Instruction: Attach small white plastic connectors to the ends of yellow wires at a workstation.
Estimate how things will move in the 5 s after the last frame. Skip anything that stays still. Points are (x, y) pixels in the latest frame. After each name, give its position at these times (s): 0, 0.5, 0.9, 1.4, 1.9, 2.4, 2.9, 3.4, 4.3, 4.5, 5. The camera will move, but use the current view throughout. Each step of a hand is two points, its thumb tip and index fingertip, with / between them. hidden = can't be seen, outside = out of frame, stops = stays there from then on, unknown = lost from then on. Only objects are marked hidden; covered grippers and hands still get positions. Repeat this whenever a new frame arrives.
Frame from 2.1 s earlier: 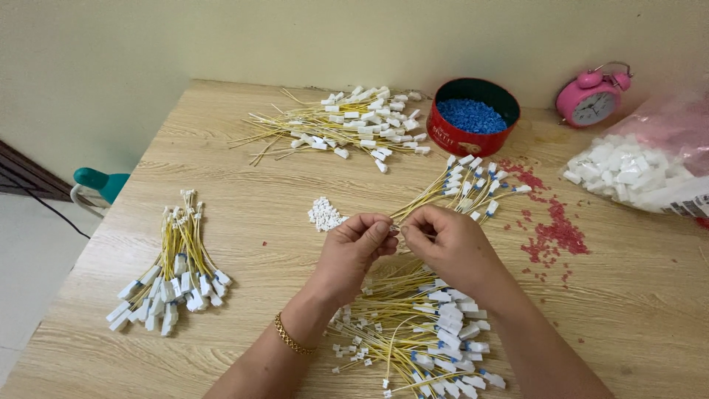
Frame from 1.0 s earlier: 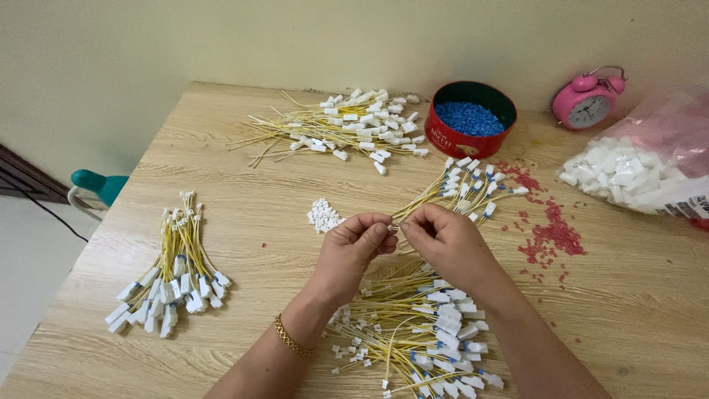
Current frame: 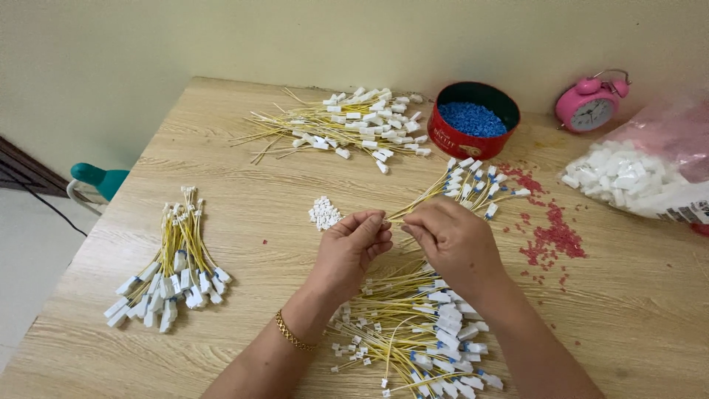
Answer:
yellow wire with white and blue plug: hidden hidden hidden hidden hidden hidden (457, 218) (497, 204) (417, 229) stops
left hand: (373, 217)/(382, 215) (377, 220)/(385, 216) (379, 221)/(389, 217) (381, 224)/(390, 219) (383, 226)/(391, 221) (380, 227)/(387, 226) (363, 285)/(362, 278) (456, 228)/(451, 192) (394, 236)/(400, 234) (388, 235)/(392, 229) (384, 232)/(388, 226)
right hand: (406, 226)/(410, 219) (404, 235)/(408, 227) (406, 232)/(411, 225) (409, 234)/(414, 227) (406, 232)/(412, 227) (409, 235)/(416, 228) (487, 214)/(481, 206) (540, 215)/(531, 196) (409, 236)/(410, 228) (407, 229)/(407, 229) (405, 230)/(405, 233)

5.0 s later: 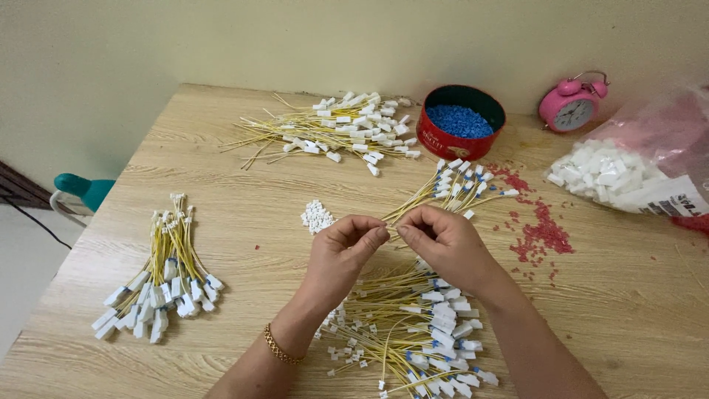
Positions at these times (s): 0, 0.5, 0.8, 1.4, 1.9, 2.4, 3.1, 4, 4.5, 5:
small white connector: hidden hidden hidden hidden (377, 221) (389, 227) (391, 229) (393, 233) (392, 233) hidden
left hand: (381, 232)/(385, 227) (356, 219)/(359, 202) (328, 235)/(327, 228) (342, 226)/(334, 223) (368, 220)/(378, 217) (378, 228)/(387, 221) (382, 229)/(391, 225) (384, 232)/(392, 229) (382, 232)/(391, 227) (338, 281)/(346, 276)
right hand: (401, 230)/(401, 233) (406, 226)/(406, 227) (404, 223)/(404, 228) (405, 227)/(404, 232) (405, 227)/(407, 233) (407, 229)/(408, 235) (407, 231)/(412, 240) (403, 230)/(406, 235) (400, 231)/(402, 240) (479, 222)/(471, 209)

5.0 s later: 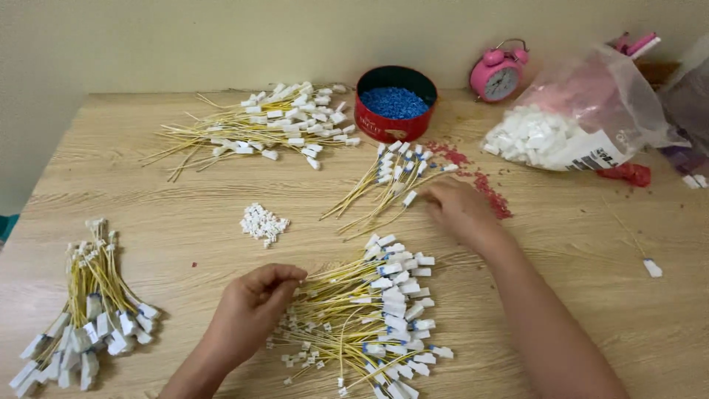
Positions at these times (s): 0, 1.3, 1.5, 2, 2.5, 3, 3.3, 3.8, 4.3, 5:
yellow wire with white and blue plug: (388, 217) (402, 202) (387, 202) (362, 219) (359, 220) (359, 221) (361, 217) (360, 222) (360, 224) (362, 231)
left hand: (292, 289)/(301, 281) (350, 224)/(353, 224) (345, 230)/(348, 233) (337, 231)/(343, 224) (335, 228)/(340, 226) (336, 229)/(338, 231) (316, 223)/(319, 213) (276, 249)/(261, 250) (303, 229)/(301, 231) (321, 226)/(333, 232)
right hand: (427, 206)/(419, 194) (449, 190)/(443, 194) (407, 205)/(409, 194) (352, 223)/(350, 224) (349, 222)/(348, 228) (347, 229)/(349, 230) (349, 225)/(348, 227) (345, 229)/(348, 233) (346, 231)/(348, 237) (348, 238)/(352, 234)

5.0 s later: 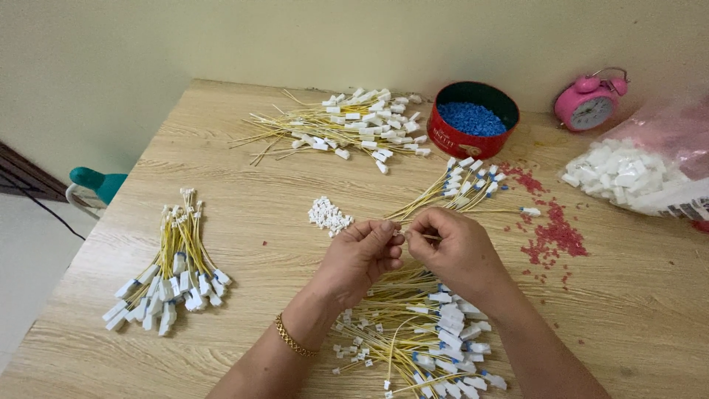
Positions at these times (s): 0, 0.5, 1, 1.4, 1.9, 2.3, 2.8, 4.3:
yellow wire with white and blue plug: (496, 211) (496, 211) (496, 211) (496, 211) (496, 211) (513, 202) (485, 228) (416, 222)
left hand: (384, 223)/(394, 231) (386, 226)/(394, 232) (387, 226)/(395, 233) (391, 227)/(397, 235) (366, 247)/(370, 250) (372, 254)/(368, 239) (473, 230)/(470, 226) (387, 225)/(395, 224)
right hand: (411, 238)/(414, 235) (407, 237)/(412, 239) (403, 238)/(404, 241) (404, 237)/(405, 241) (521, 208)/(519, 196) (543, 215)/(547, 209) (493, 234)/(496, 211) (410, 226)/(409, 230)

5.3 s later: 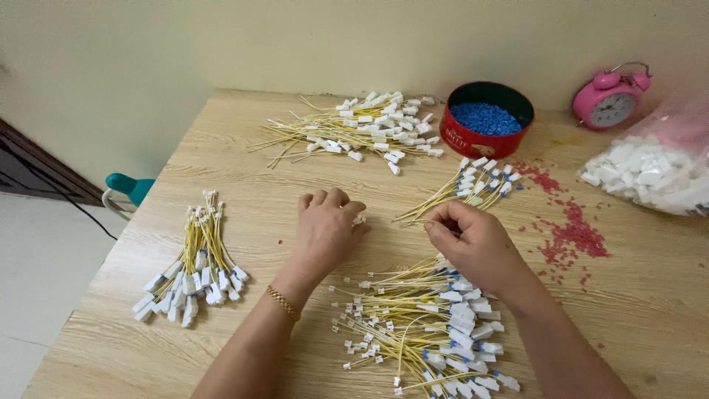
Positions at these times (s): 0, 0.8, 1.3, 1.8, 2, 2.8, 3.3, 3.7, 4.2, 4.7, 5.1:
yellow wire with white and blue plug: (441, 225) (444, 225) (440, 224) (442, 229) (442, 230) (439, 229) (437, 230) (437, 228) (436, 227) (436, 226) (421, 258)
left hand: (365, 227)/(361, 209) (393, 208)/(403, 204) (404, 222)/(412, 218) (405, 226)/(414, 222) (406, 225)/(415, 222) (407, 224)/(417, 221) (409, 227)/(418, 223) (410, 227)/(415, 217) (412, 228)/(415, 215) (412, 225)/(416, 218) (385, 242)/(391, 236)
right hand: (429, 226)/(430, 230) (433, 230)/(435, 237) (434, 227)/(437, 238) (435, 231)/(438, 236) (434, 231)/(438, 234) (436, 233)/(438, 238) (433, 232)/(436, 237) (433, 231)/(435, 237) (430, 233)/(431, 240) (428, 230)/(430, 235) (449, 246)/(451, 253)

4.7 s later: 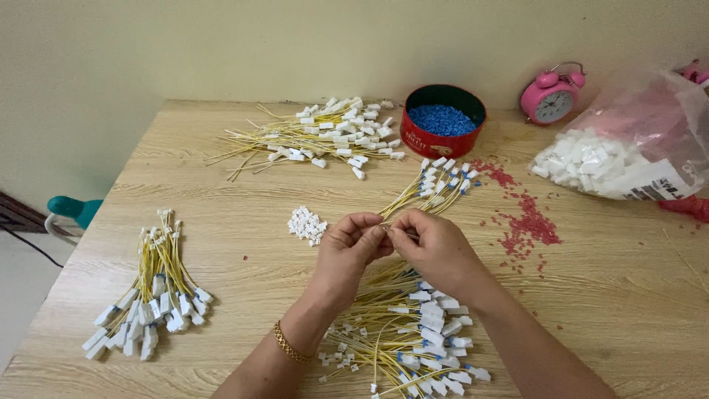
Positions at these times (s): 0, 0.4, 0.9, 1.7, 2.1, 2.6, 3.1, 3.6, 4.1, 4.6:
yellow wire with white and blue plug: (399, 228) (385, 262) hidden hidden hidden hidden hidden hidden hidden hidden
yellow wire with white and blue plug: hidden hidden (422, 210) (419, 221) (428, 220) (391, 228) (390, 228) (391, 230) (395, 220) (393, 223)
left hand: (377, 229)/(381, 221) (352, 248)/(358, 241) (349, 278)/(355, 267) (424, 231)/(422, 225) (371, 231)/(378, 237) (367, 232)/(378, 235) (364, 231)/(373, 231) (365, 233)/(370, 228) (327, 219)/(329, 203) (327, 234)/(319, 220)
right hand: (392, 232)/(395, 237) (414, 246)/(417, 253) (447, 200)/(447, 201) (437, 229)/(444, 210) (477, 219)/(487, 211) (380, 232)/(385, 229) (383, 230)/(387, 232) (384, 230)/(383, 234) (387, 226)/(388, 230) (382, 226)/(381, 228)

